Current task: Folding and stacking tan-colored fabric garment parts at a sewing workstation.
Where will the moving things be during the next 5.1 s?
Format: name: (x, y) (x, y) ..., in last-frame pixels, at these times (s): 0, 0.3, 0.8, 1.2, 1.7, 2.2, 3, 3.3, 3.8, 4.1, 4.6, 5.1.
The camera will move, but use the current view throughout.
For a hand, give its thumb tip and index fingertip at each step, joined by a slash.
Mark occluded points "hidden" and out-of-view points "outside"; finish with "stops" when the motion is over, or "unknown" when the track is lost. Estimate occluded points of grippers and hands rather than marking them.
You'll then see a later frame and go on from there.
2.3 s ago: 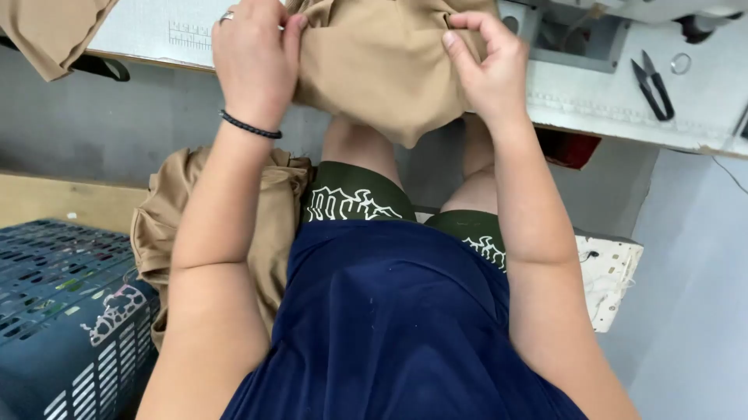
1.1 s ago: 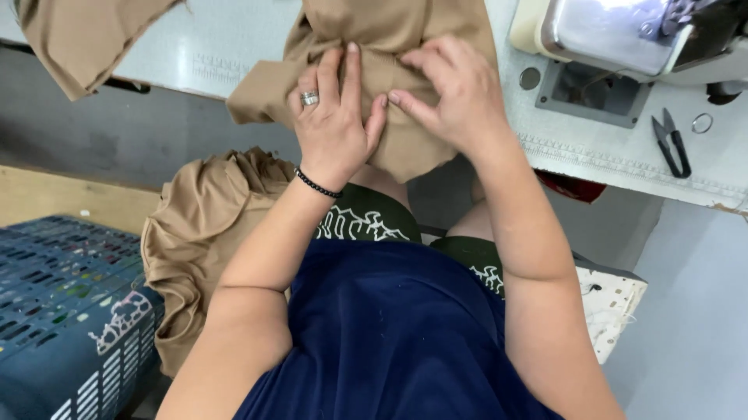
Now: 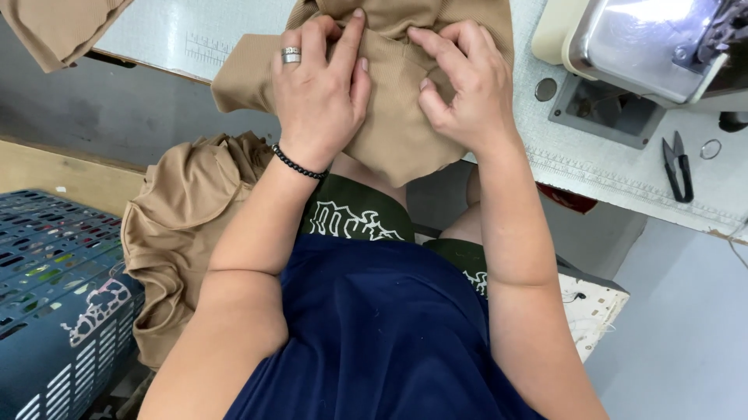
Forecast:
small tan fabric panel: (388, 107) (395, 111) (387, 127) (386, 172) (385, 222) (411, 229) (369, 217) (357, 223) (383, 209) (367, 191) (379, 113) (390, 110)
left hand: (360, 57)/(357, 12) (336, 70)/(330, 54) (285, 81)/(262, 81) (268, 158)/(286, 143) (375, 235)/(401, 202) (369, 219)/(360, 211) (322, 229)/(303, 234) (334, 262)/(314, 265) (300, 210)/(286, 214) (296, 132)/(283, 135) (296, 61)/(305, 37) (371, 86)/(355, 20)
right hand: (430, 80)/(414, 31) (456, 77)/(459, 54) (477, 119)/(503, 130) (522, 159)/(549, 165) (374, 266)/(415, 225) (451, 246)/(441, 240) (426, 201)/(413, 192) (395, 213)/(396, 196) (447, 220)/(449, 211) (455, 176)/(470, 187) (436, 98)/(453, 89) (427, 77)/(409, 45)

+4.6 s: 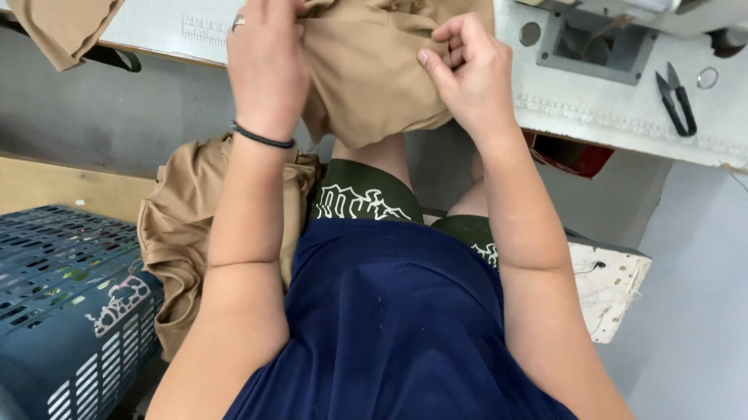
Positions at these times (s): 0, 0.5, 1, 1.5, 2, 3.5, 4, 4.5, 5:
small tan fabric panel: (372, 76) (382, 73) (385, 68) (380, 60) (379, 54) (383, 61) (375, 101) (379, 87) (384, 68)
left hand: (288, 33)/(295, 7) (362, 54)/outside (365, 55)/outside (358, 48)/outside (360, 52)/outside (355, 51)/(334, 1) (331, 58)/(319, 66) (329, 49)/(315, 40) (393, 56)/(360, 2)
right hand: (426, 56)/(441, 42) (415, 33)/(393, 2) (423, 29)/(411, 15) (435, 36)/(415, 9) (432, 33)/(430, 20) (447, 4)/outside (417, 88)/(432, 89) (449, 64)/(462, 45) (402, 36)/(391, 7)

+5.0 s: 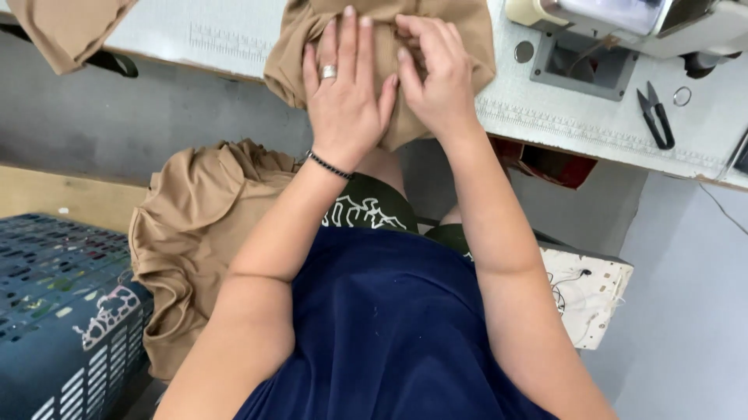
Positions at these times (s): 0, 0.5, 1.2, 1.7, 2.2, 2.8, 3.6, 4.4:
small tan fabric panel: (388, 82) (388, 84) (391, 66) (395, 77) (386, 87) (373, 88) (381, 96) (376, 89)
large bunched tan garment: (392, 12) (392, 12) outside (372, 6) (386, 17) stops
left hand: (396, 70)/(367, 19) (393, 78)/(350, 19) (396, 72)/(353, 16) (398, 78)/(350, 28) (353, 78)/(324, 30) (333, 50)/(305, 60) (314, 48)/(300, 18) (317, 35)/(296, 4)
right hand: (408, 52)/(398, 24) (401, 34)/(399, 15) outside/(428, 7) outside (437, 55)/(448, 58) (434, 81)/(444, 71) (444, 66)/(464, 43) (448, 83)/(468, 52)

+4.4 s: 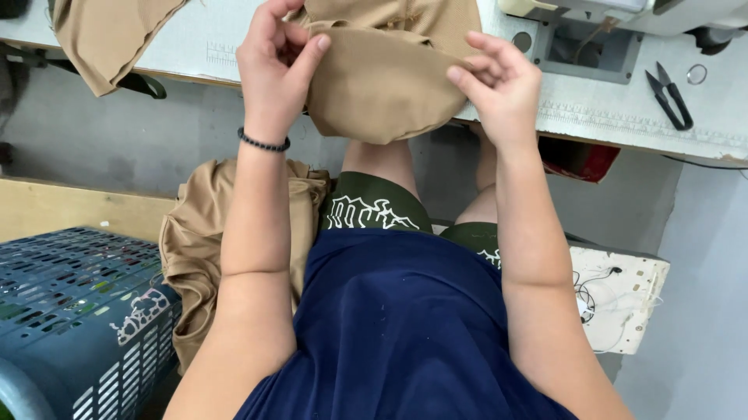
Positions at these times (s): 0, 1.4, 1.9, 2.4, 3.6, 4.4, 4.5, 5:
small tan fabric panel: (381, 84) (387, 70) (389, 63) (393, 73) (429, 169) (423, 93) (420, 99) (328, 313)
left hand: (322, 38)/(301, 10) (384, 65)/(340, 12) (385, 60)/(338, 5) (386, 61)/(340, 7) (382, 183)/(383, 180) (285, 101)/(280, 89) (281, 97)/(281, 88) (332, 144)/(325, 172)
right hand: (450, 74)/(468, 42) (395, 46)/outside (421, 21)/outside (423, 59)/(431, 27) (470, 142)/(494, 136) unknown

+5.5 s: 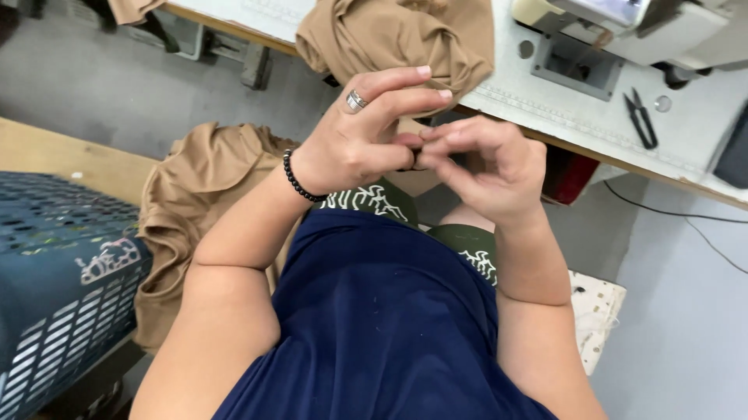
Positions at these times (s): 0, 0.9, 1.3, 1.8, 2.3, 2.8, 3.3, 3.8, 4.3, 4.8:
small tan fabric panel: (411, 157) (469, 133) (403, 99) (406, 108) (422, 92) (420, 81) (430, 92) (440, 100) (420, 108) (387, 60)
left hand: (419, 147)/(399, 154) (458, 158)/(465, 117) (348, 91)/(343, 88) (349, 100)/(340, 95) (354, 55)/(350, 57) (347, 38)/(347, 32) (359, 57)/(351, 60) (370, 68)/(361, 43) (351, 81)/(344, 80) unknown
right hand: (422, 165)/(445, 144) (486, 125)/(510, 108) (458, 96)/(478, 81) (501, 82)/(527, 68) (493, 103)/(532, 107) (501, 98)/(531, 88) (513, 104)/(539, 87) (525, 104)/(556, 87) (501, 110)/(507, 108) (454, 32)/(456, 18)

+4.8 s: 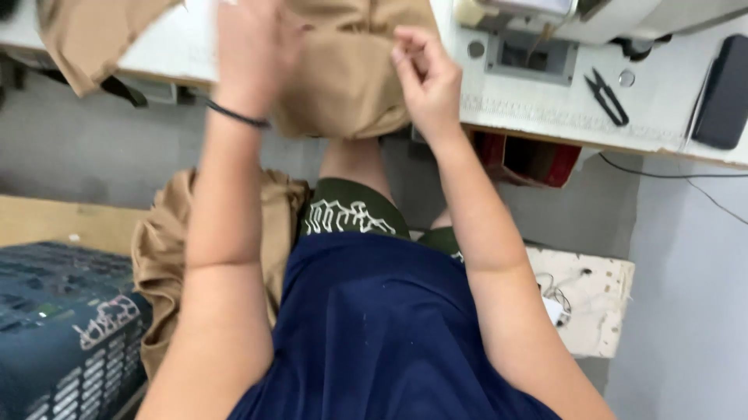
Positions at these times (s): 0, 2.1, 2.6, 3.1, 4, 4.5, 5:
small tan fabric panel: (339, 87) (356, 94) (353, 127) (352, 82) (357, 78) (361, 75) (368, 81)
right hand: (399, 50)/(398, 36) (374, 80)/(400, 60) (382, 110)/(375, 102) (379, 85)/(367, 52) (370, 58)/(381, 37) (384, 47)/(373, 25) (396, 43)/(394, 37)

